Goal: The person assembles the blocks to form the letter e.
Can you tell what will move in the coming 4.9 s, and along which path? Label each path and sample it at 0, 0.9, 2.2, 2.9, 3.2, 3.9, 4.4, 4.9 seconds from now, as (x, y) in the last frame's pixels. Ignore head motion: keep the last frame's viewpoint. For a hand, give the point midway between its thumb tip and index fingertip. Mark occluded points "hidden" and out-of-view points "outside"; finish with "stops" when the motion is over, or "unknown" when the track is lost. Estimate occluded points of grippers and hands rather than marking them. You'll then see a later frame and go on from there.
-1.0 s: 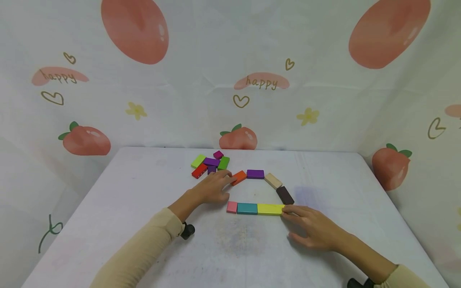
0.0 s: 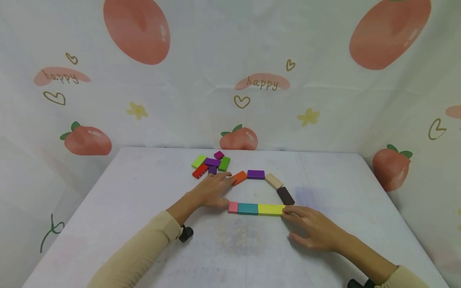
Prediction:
green rectangular block: (224, 164) (225, 165) (223, 187) (225, 192) stops
left hand: (230, 190) (223, 176) (217, 197) (220, 199) (221, 199) stops

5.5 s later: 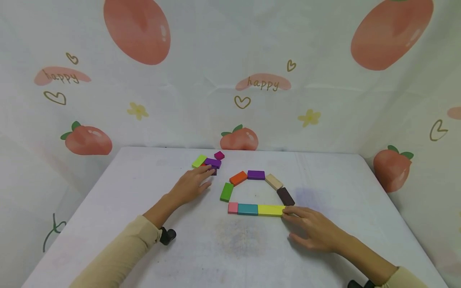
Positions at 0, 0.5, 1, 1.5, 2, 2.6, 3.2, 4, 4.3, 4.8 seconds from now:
red rectangular block: (201, 171) (202, 169) (199, 178) (201, 181) (201, 189) (206, 201) (212, 207) (219, 211) (221, 211) (224, 211)
left hand: (210, 179) (199, 179) (194, 180) (196, 187) (195, 193) (201, 207) (208, 214) (215, 216) unknown

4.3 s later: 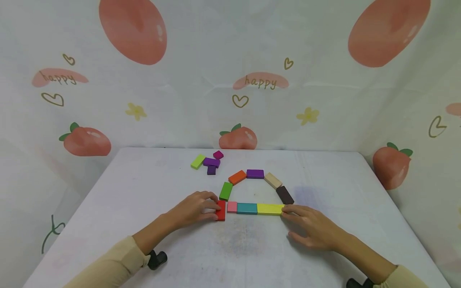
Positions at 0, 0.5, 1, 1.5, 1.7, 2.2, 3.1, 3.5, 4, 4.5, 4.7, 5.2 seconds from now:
lime green rectangular block: (197, 162) (197, 162) (197, 162) (197, 162) (197, 162) (197, 162) (199, 161) (195, 172) (193, 183) (193, 188) (193, 193) (197, 210)

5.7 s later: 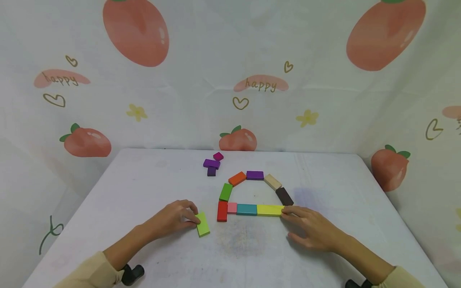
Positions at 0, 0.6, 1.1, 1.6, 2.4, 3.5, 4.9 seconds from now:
lime green rectangular block: (202, 224) (212, 233) (223, 238) (230, 236) stops
left hand: (195, 227) (204, 234) (215, 239) (222, 238) (225, 236) stops

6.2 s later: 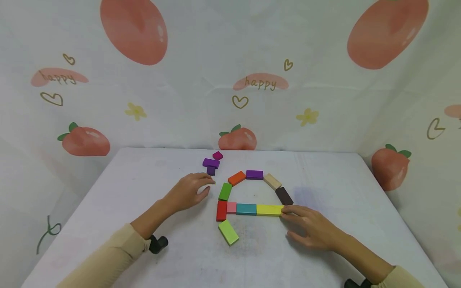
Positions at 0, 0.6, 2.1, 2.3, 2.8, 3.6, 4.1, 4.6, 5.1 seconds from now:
purple rectangular block: (211, 162) (212, 163) (203, 166) (201, 166) (205, 172) (243, 217) (250, 240) (250, 249) (249, 249)
left hand: (210, 189) (205, 163) (195, 169) (193, 167) (197, 172) (235, 214) (244, 237) (245, 246) (245, 248)

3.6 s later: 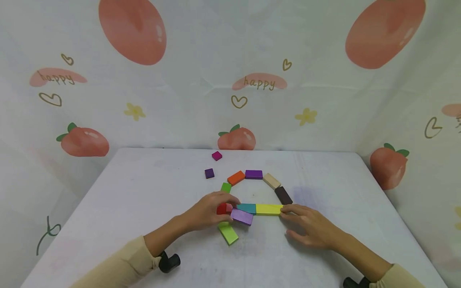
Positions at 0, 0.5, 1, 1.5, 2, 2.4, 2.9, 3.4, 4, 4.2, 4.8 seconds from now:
purple rectangular block: (242, 217) (250, 239) (249, 248) stops
left hand: (234, 214) (244, 236) (244, 246) (244, 247) (245, 246) (245, 247) (245, 247) (243, 229) (208, 171) (204, 169) (204, 170)

